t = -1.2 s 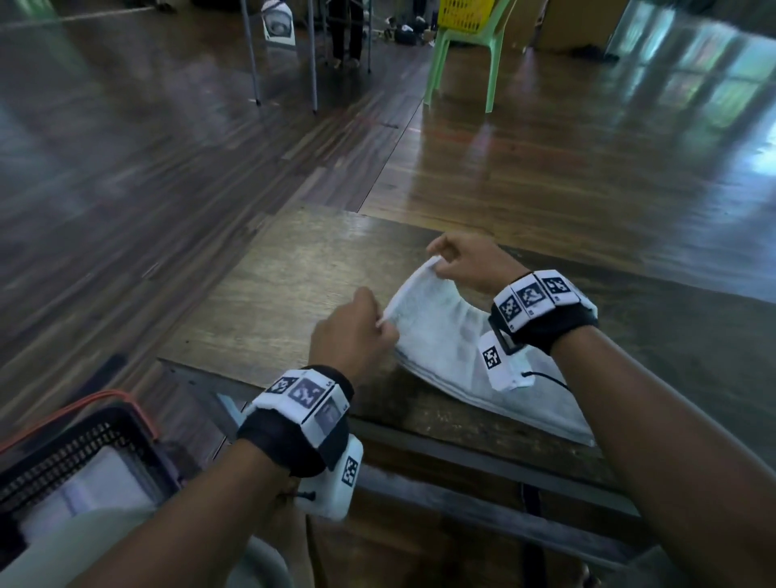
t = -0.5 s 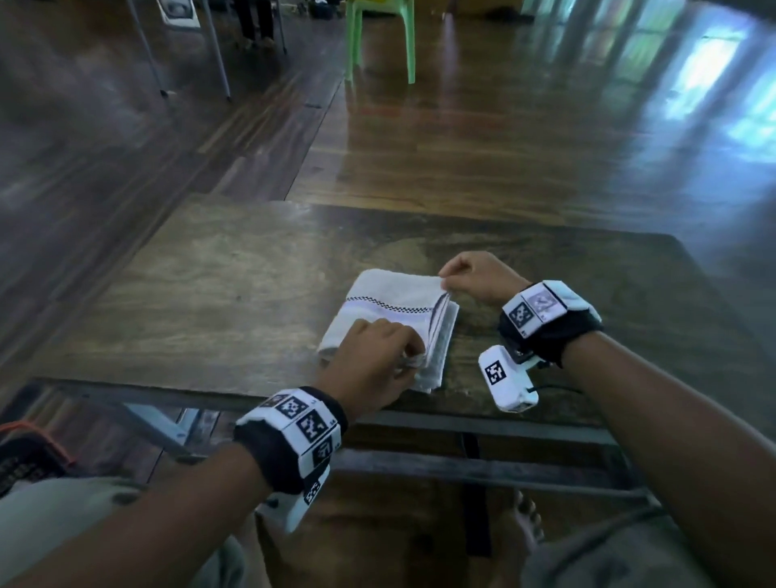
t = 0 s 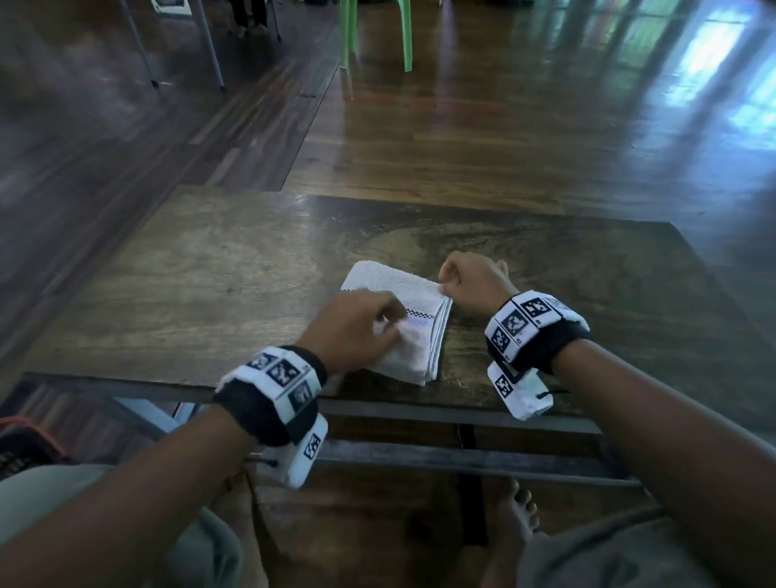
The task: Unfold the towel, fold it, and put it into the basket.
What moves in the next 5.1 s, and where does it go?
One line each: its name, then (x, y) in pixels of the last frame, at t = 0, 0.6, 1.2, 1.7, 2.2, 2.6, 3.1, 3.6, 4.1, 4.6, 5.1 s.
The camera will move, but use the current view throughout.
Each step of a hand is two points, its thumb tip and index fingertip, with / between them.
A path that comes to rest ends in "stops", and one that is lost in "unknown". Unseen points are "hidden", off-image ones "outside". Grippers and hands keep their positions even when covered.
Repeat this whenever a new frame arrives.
white towel with checkered and lilac stripe: (400, 319) (398, 350) (418, 366) (415, 362) (415, 361) (415, 362) (412, 349) (406, 349) (411, 342) (373, 355) (70, 402)
left hand: (399, 324)/(405, 317) (369, 337)/(351, 346) (369, 313)/(367, 316) (365, 307)/(366, 315) (361, 307)/(361, 314) (361, 304)/(364, 300) (382, 334)/(364, 301) (354, 339)/(334, 358) (367, 326)/(354, 334) (265, 332)/(279, 317) outside
right hand: (442, 282)/(442, 278) (456, 325)/(438, 325) (442, 310)/(441, 309) (440, 303)/(439, 304) (443, 306)/(438, 303) (442, 307)/(443, 307) (436, 337)/(440, 305) (439, 331)/(452, 344) (451, 325)/(449, 332) (463, 304)/(453, 303) (198, 293)/(201, 316)

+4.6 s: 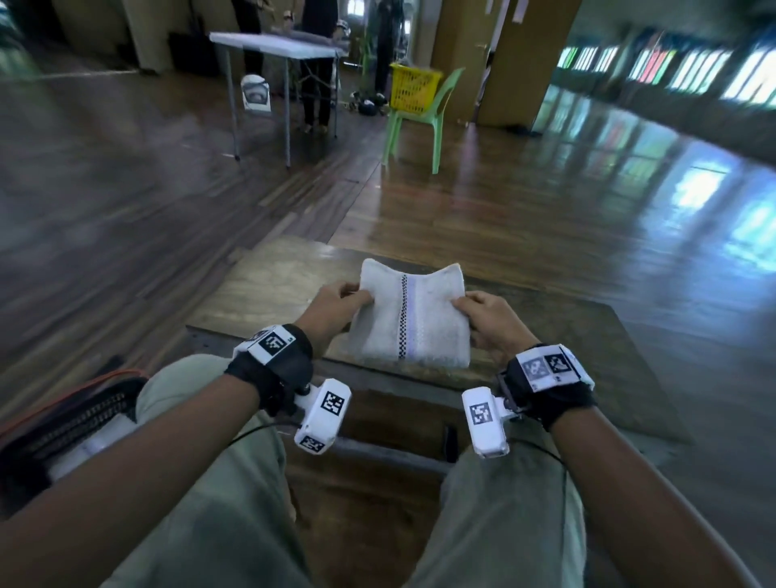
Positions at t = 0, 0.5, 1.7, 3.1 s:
white towel with checkered and lilac stripe: (411, 315) (324, 292) (79, 453) (99, 459)
left hand: (371, 294)/(373, 292) (276, 268)/(278, 263) (27, 475)/(32, 464) (90, 462)/(67, 454)
right hand: (453, 297)/(449, 301) (369, 265)/(365, 274) (112, 419)/(109, 421) (103, 453)/(112, 423)

